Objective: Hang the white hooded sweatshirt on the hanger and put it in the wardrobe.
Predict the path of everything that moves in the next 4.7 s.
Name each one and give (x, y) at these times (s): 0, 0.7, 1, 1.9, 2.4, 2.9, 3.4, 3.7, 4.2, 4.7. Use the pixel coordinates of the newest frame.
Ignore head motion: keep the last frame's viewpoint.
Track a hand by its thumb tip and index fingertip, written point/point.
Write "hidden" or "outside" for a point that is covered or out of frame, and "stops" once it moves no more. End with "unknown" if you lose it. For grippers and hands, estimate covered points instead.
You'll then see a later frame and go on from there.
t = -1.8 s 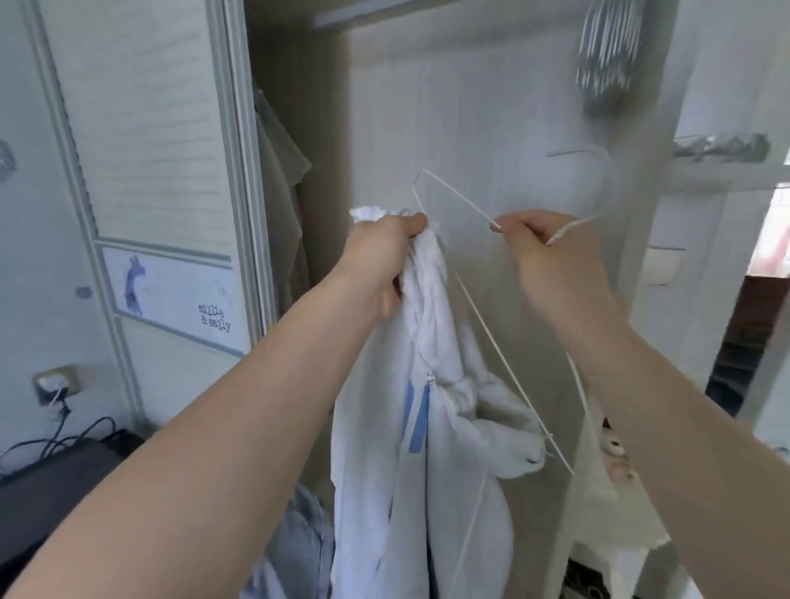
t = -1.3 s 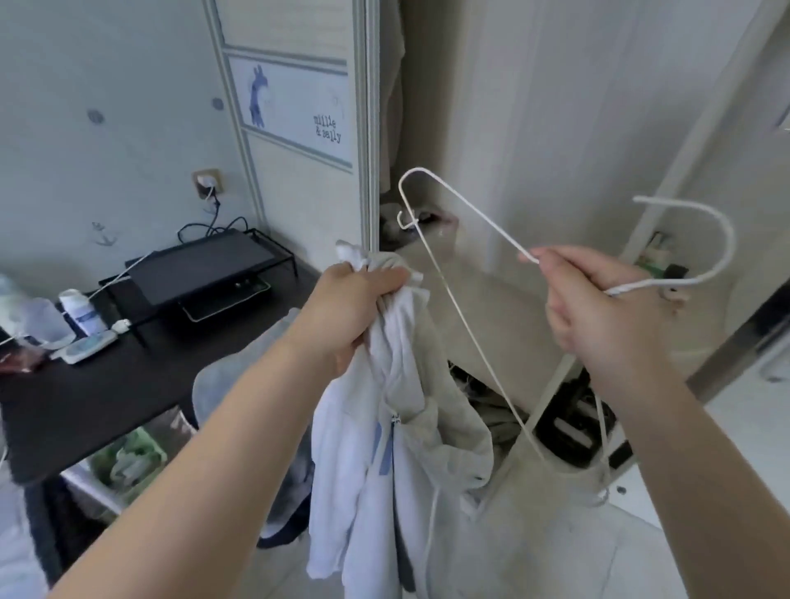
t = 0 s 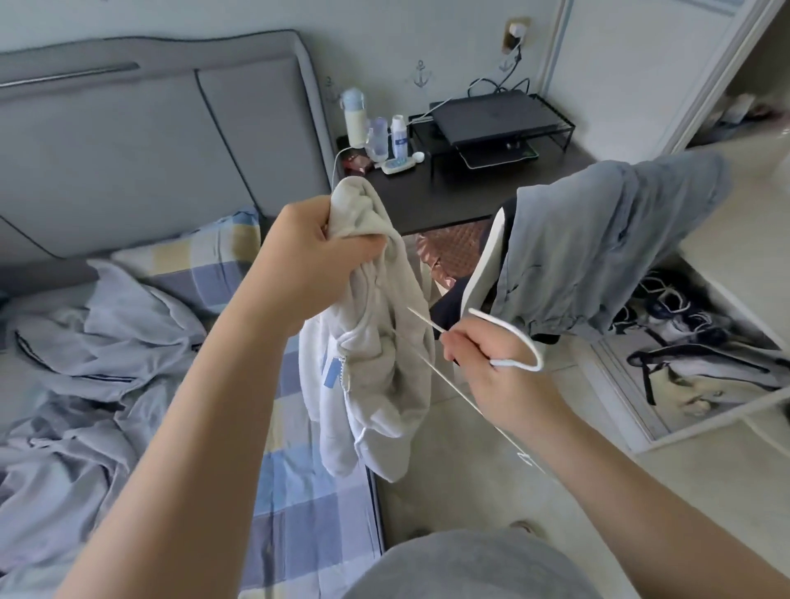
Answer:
white hooded sweatshirt with blue letters: (364, 352) (393, 407) (363, 397) (293, 440) (302, 432) (309, 430) (338, 445) (310, 435) (312, 409) (290, 416)
white wire hanger: (475, 371) (453, 334) (398, 318) (277, 279) (254, 340) (331, 336) (356, 332) (345, 316) (354, 281) (381, 291)
left hand: (381, 242)/(368, 239) (391, 314)/(360, 309) (359, 327)/(339, 312) (240, 317)/(212, 352) (214, 380)/(202, 396) (254, 349)/(230, 384) (213, 304)/(218, 334) (198, 251)/(213, 298) (231, 360)/(185, 318) (158, 343)/(171, 333)
right hand: (446, 334)/(456, 366) (413, 302)/(424, 339) (388, 286)/(399, 316) (383, 406)/(381, 417) (440, 328)/(422, 323) (341, 350)/(324, 346) (316, 341)/(317, 361) (299, 338)/(301, 356) (314, 291)/(313, 317) (340, 302)/(344, 331)

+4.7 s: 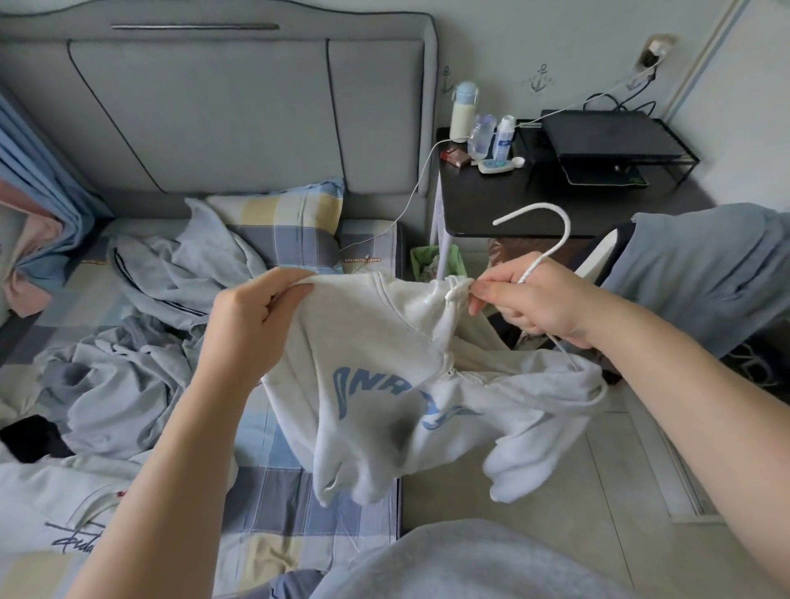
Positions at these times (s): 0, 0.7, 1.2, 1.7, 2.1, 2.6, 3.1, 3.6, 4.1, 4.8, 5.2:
white hooded sweatshirt with blue letters: (401, 383) (404, 389) (404, 382) (392, 386) (381, 388) (392, 403) (396, 388) (361, 382) (356, 361) (367, 377) (386, 365)
white wire hanger: (518, 284) (497, 292) (480, 286) (489, 281) (491, 289) (470, 291) (395, 251) (349, 239) (289, 211) (367, 285) (388, 218)
left hand: (298, 283)/(307, 278) (306, 297)/(320, 281) (338, 284)/(348, 283) (320, 313)/(293, 271) (203, 271)/(219, 284) (346, 290)/(346, 302) (328, 284)/(310, 303) (298, 283)/(285, 310) (248, 275)/(230, 318) (300, 324)/(273, 345) (328, 270)/(313, 298)
right hand: (470, 286)/(472, 315) (451, 285)/(447, 311) (436, 284)/(435, 310) (440, 270)/(432, 298) (442, 286)/(440, 314) (427, 285)/(420, 311) (444, 297)/(443, 264) (492, 293)/(480, 279) (510, 273)/(498, 257) (520, 245)/(508, 229) (438, 233)/(407, 176)

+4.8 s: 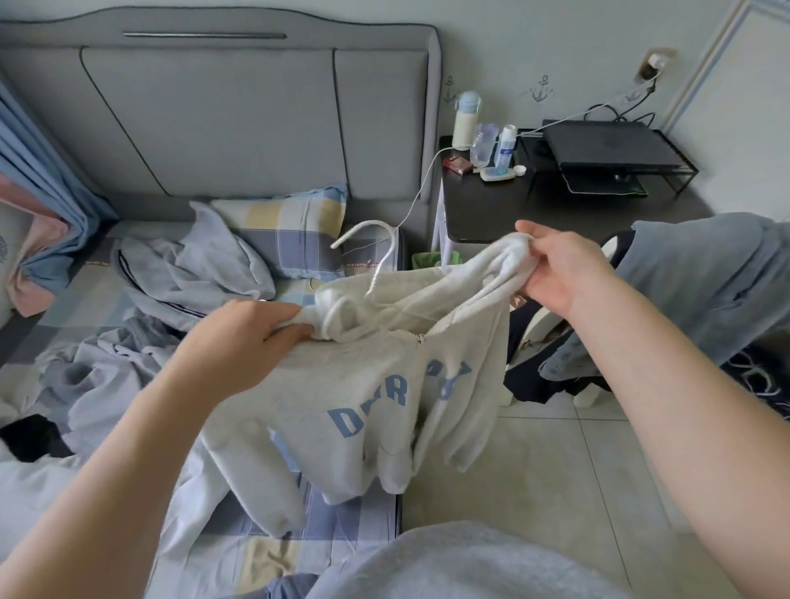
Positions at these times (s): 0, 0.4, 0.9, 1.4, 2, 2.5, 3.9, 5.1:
white hooded sweatshirt with blue letters: (370, 377) (390, 364) (389, 350) (394, 380) (407, 391) (390, 362) (414, 413) (404, 382)
white wire hanger: (372, 287) (394, 221) (444, 257) (448, 253) (441, 249) (373, 220) (391, 259) (413, 270)
left hand: (306, 323)/(279, 344) (335, 270)/(319, 298) (244, 184)/(233, 229) (293, 214)/(279, 246) (369, 274)/(347, 284) (303, 247)/(300, 261) (315, 268)/(312, 267) (336, 307)/(333, 310)
right hand: (522, 250)/(510, 233) (443, 235)/(413, 180) (432, 275)/(416, 285) (411, 257)/(442, 291) (411, 253)/(434, 283) (513, 266)/(513, 277) (492, 394)/(454, 390) (504, 255)/(525, 281)

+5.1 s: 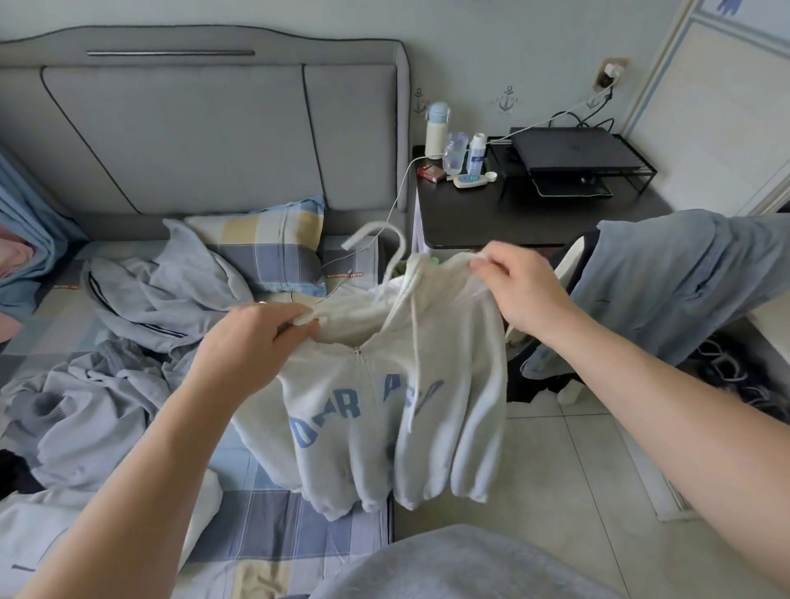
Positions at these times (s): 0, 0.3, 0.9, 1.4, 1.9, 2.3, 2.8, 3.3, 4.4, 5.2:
white hooded sweatshirt with blue letters: (383, 389) (371, 372) (363, 357) (369, 359) (379, 369) (411, 365) (503, 369) (711, 376) outside outside
white wire hanger: (386, 278) (381, 249) (305, 217) (323, 229) (411, 245) (437, 243) (615, 265) outside outside outside
left hand: (312, 318)/(309, 322) (311, 287)/(315, 290) (240, 259)/(255, 263) (252, 269)/(263, 267) (311, 253)/(329, 268) (350, 219)/(373, 221) (434, 271)/(415, 264) (679, 242)/(637, 261) outside outside
right hand: (473, 259)/(494, 283) (429, 283)/(431, 274) (502, 268)/(507, 269) (477, 272)/(479, 237) (440, 271)/(424, 280) (460, 275)/(467, 301) (643, 296)/(639, 325) outside outside outside

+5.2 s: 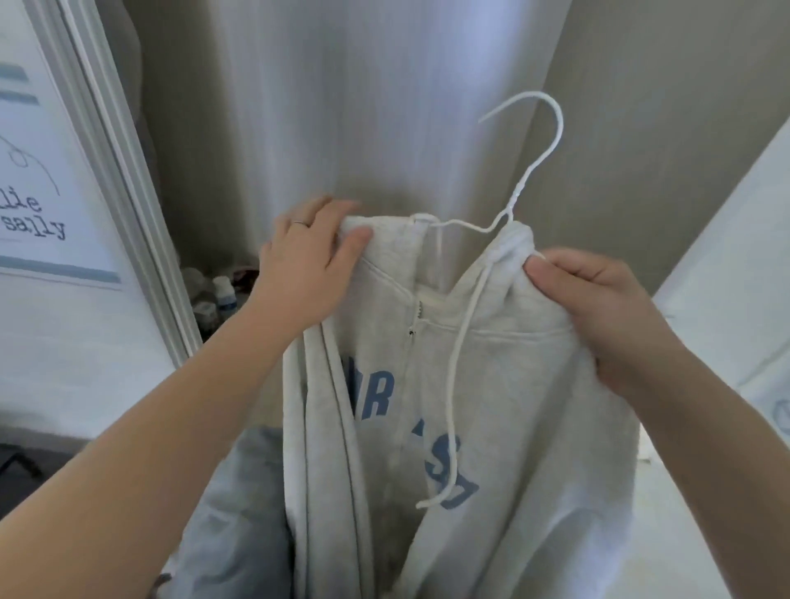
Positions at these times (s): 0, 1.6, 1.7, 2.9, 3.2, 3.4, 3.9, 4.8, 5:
white hooded sweatshirt with blue letters: (444, 414) outside outside outside outside outside outside outside outside
white wire hanger: (506, 216) outside outside outside outside outside outside outside hidden
left hand: (362, 222)/(358, 207) outside outside outside outside outside outside outside unknown

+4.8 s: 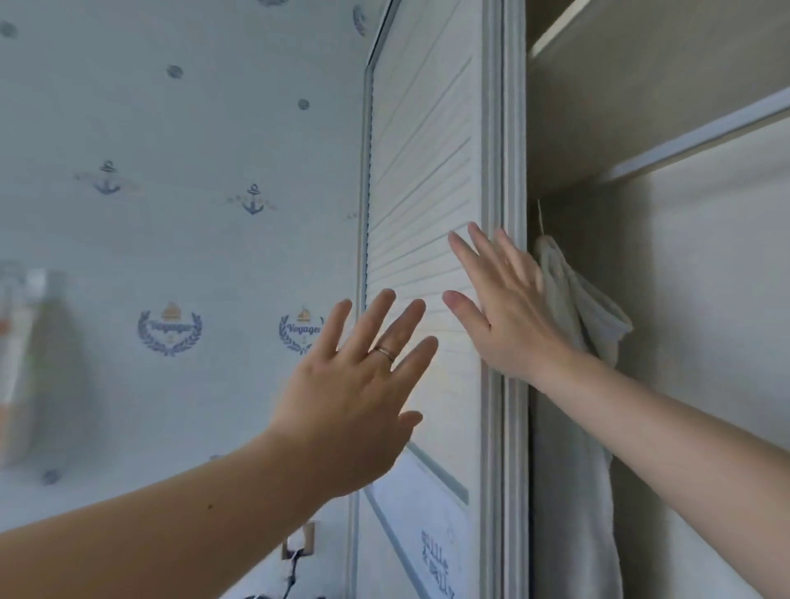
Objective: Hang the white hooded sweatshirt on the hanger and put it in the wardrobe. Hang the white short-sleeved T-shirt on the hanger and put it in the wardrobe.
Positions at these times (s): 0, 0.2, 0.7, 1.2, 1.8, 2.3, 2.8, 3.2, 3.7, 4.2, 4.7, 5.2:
left hand: (425, 407)/(432, 327) (118, 462)/(150, 326) unknown
right hand: (448, 287)/(451, 234) (220, 311)/(241, 236) unknown

